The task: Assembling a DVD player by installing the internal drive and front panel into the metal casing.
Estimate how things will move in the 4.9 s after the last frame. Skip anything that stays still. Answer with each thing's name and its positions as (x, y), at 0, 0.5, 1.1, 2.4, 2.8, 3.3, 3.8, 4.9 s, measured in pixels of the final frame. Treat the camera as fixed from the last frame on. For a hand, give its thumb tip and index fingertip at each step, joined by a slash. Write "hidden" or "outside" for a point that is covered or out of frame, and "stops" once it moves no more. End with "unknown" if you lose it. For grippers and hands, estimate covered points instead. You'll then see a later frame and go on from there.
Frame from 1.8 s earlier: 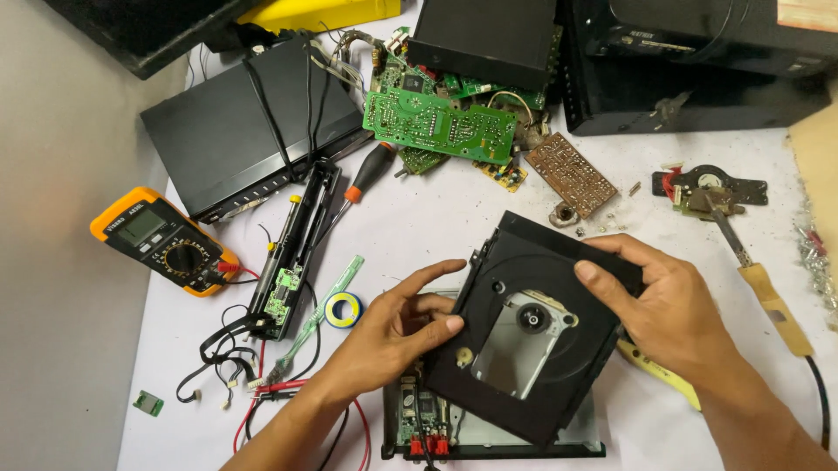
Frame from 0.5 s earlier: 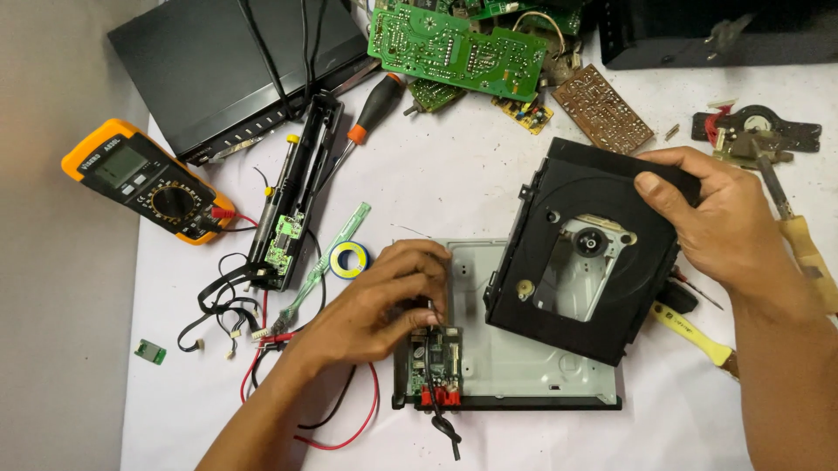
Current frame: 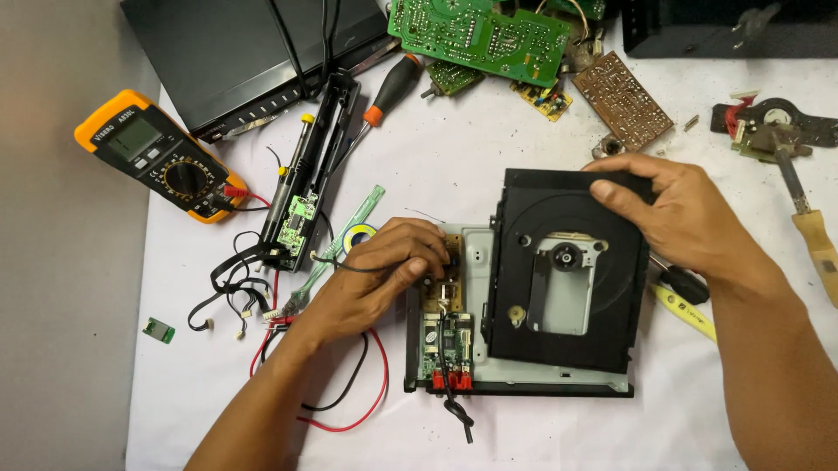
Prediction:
black DVD drive mechanism: (568, 268) (554, 285) (546, 300) (551, 296) (552, 287) (550, 297) (552, 296) (550, 266)
left hand: (424, 264)/(439, 277) (423, 260)/(441, 269) (428, 260)/(441, 269) (442, 271)/(448, 271) (443, 271)/(448, 273) (443, 271)/(447, 273) (414, 260)/(423, 244) (411, 247)/(404, 227)
right hand: (597, 187)/(587, 173) (582, 213)/(571, 201) (560, 231)/(551, 206) (540, 305)/(495, 222) (551, 294)/(503, 211) (540, 314)/(498, 219) (553, 309)/(519, 211) (636, 300)/(640, 262)

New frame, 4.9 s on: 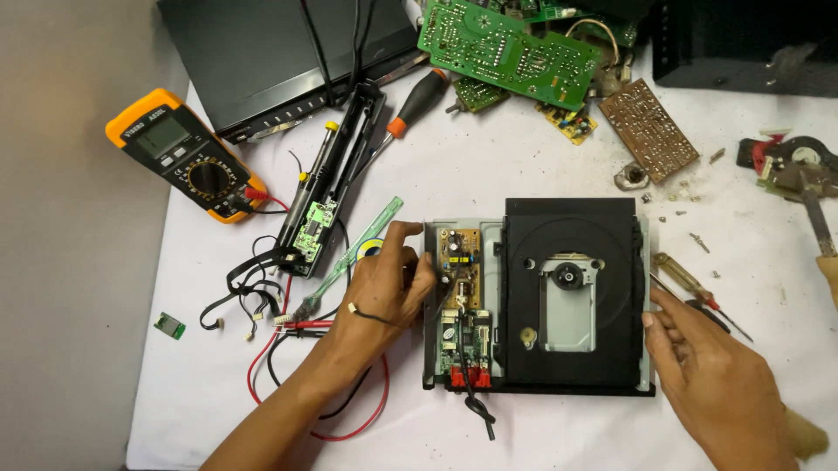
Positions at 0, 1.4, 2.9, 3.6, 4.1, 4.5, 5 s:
left hand: (428, 259)/(422, 238) (405, 346)/(409, 309) (486, 340)/(498, 339) (482, 360)/(502, 347) (481, 356)/(523, 336) (479, 341)/(529, 330) (478, 347)/(527, 327)
right hand: (651, 329)/(657, 290) (664, 325)/(655, 300) (568, 363)/(552, 340) stops

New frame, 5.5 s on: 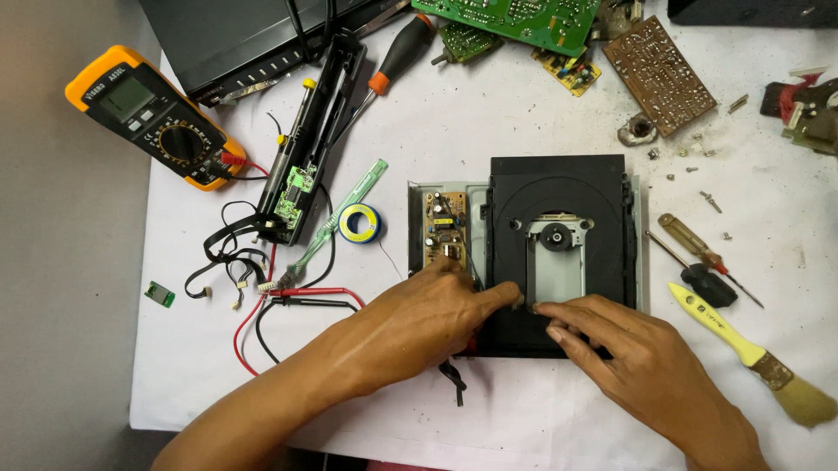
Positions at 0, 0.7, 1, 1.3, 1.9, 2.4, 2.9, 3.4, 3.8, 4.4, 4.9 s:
black and silver DVD front panel: (313, 139) (313, 139) (313, 139) (313, 139) (319, 137) (324, 131) (315, 117) (400, 143) (405, 146) (483, 96) (512, 137)
left hand: (459, 317)/(498, 310) (446, 320)/(504, 300) (447, 314)/(503, 298) (388, 247)/(393, 194) (324, 178)/(281, 126) (321, 175)/(298, 133) (331, 173)/(304, 111) (405, 187)/(396, 127) (412, 188)/(411, 128) (484, 97)/(500, 64) (522, 139)/(526, 114)
right hand: (555, 334)/(539, 308) (554, 334)/(539, 307) (555, 335)/(539, 308) (560, 337)/(540, 304) (561, 337)/(541, 309) (562, 340)/(542, 310) (621, 335)/(603, 303) (645, 338)/(664, 296) (642, 298)/(640, 271) stops

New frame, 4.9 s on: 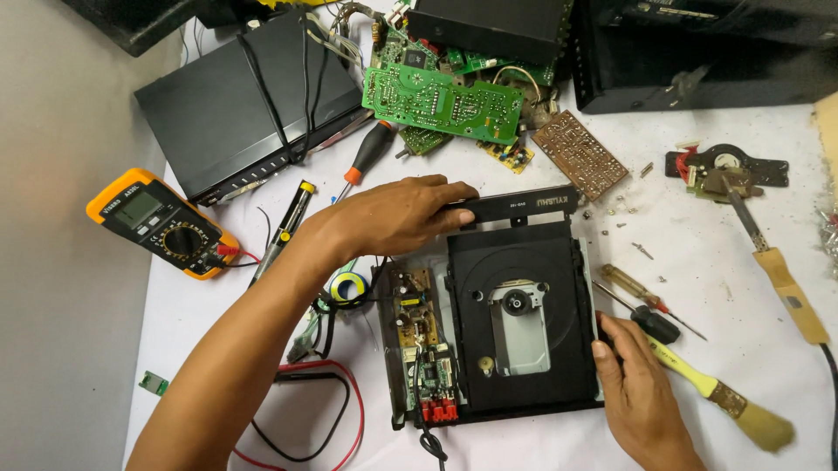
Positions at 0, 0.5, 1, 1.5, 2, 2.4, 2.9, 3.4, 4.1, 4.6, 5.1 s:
black and silver DVD front panel: (465, 213) (406, 206) (418, 203) (449, 215) (449, 184) (457, 196) (461, 216) (468, 229) (472, 236) (468, 235) (463, 222)
left hand: (469, 217)/(474, 193) (389, 213)/(406, 201) (412, 212)/(418, 205) (450, 221)/(452, 205) (440, 200)/(449, 189) (454, 210)/(454, 191) (456, 231)/(458, 206) (462, 242)/(462, 221) (464, 246)/(467, 227) (462, 241)/(466, 226) (458, 229)/(462, 217)
right hand: (601, 346)/(600, 315) (601, 346)/(601, 314) (600, 347)/(599, 315) (600, 347)/(599, 314) (599, 346)/(597, 314) (600, 347)/(598, 315) (598, 348)/(597, 315) (597, 348)/(598, 316) (594, 347)/(595, 314) (589, 350)/(583, 312) (587, 354)/(584, 313)

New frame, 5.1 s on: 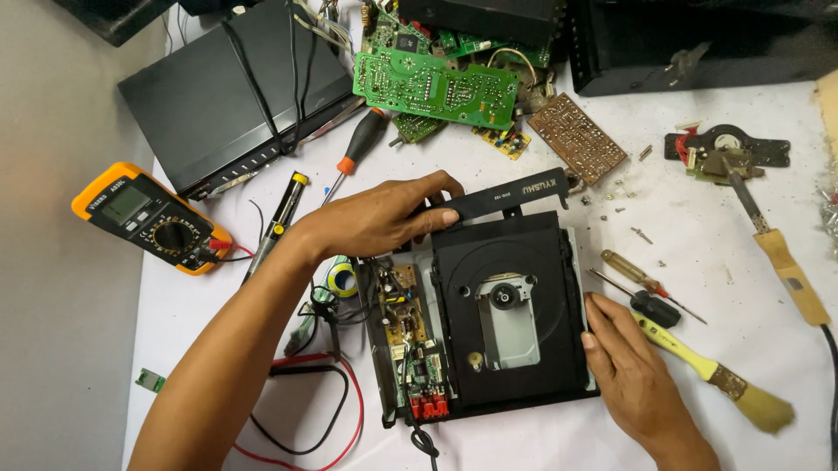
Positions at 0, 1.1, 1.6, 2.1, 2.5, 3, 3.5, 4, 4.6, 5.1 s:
black DVD drive mechanism: (508, 311) (508, 311) (508, 311) (508, 311) (508, 311) (508, 311) (483, 347) hidden hidden hidden
black and silver DVD front panel: (461, 209) (461, 247) (457, 251) (455, 250) (460, 252) (460, 256) (453, 275) (522, 361) stops
metal DVD player casing with circuit boards: (477, 327) (477, 327) (477, 327) (477, 327) (477, 327) (457, 342) (445, 366) (509, 400) (530, 398) (541, 395)
left hand: (455, 217)/(460, 204) (456, 277)/(478, 223) (413, 323)/(466, 228) (435, 302)/(472, 223) (481, 293)/(524, 212) (463, 313)/(511, 216) (460, 307)/(484, 240) (467, 396)/(513, 310) (469, 381)/(508, 309) (479, 361)/(490, 310)
right hand: (589, 340)/(585, 300) (586, 341)/(581, 299) (586, 339)/(580, 298) (591, 338)/(585, 295) (591, 340)/(586, 298) (589, 336)/(580, 298) (579, 345)/(591, 290) (593, 335)/(591, 294) (572, 354)/(615, 298) (568, 361)/(648, 307)

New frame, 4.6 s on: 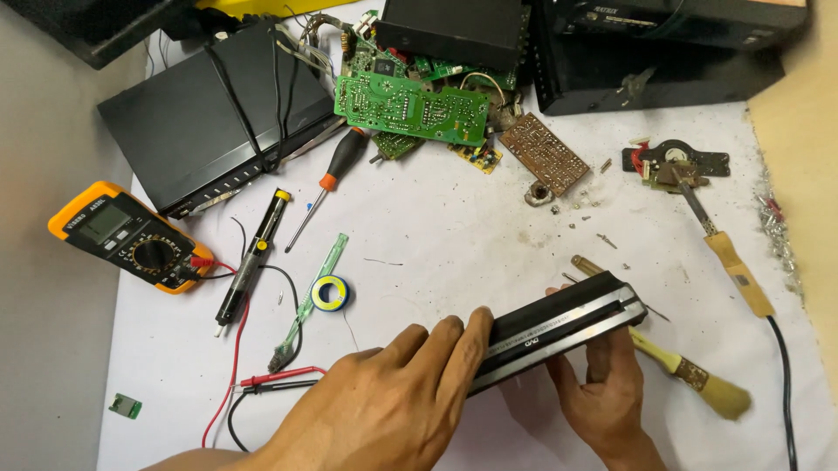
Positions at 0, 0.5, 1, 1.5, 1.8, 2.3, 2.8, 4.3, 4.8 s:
black and silver DVD front panel: (495, 353) (495, 349) (485, 346) (480, 337) (485, 347) (483, 346) (490, 351) (442, 205) (452, 210)
metal DVD player casing with circuit boards: (500, 373) (498, 371) (492, 375) (486, 371) (488, 374) (488, 374) (495, 372) (442, 255) (453, 254)
left hand: (449, 377)/(483, 306) (457, 353)/(465, 307) (462, 339)/(454, 302) (447, 343)/(449, 309) (456, 341)/(455, 313) (447, 343)/(454, 309) (457, 354)/(466, 310) (439, 239)/(400, 205) (456, 242)/(391, 216)
right hand: (547, 352)/(582, 297) (543, 360)/(611, 304) (560, 343)/(616, 318) (553, 343)/(604, 295) (535, 350)/(615, 313) (527, 347)/(608, 309) (533, 338)/(624, 311) (505, 230)/(580, 199) (504, 240)/(587, 211)

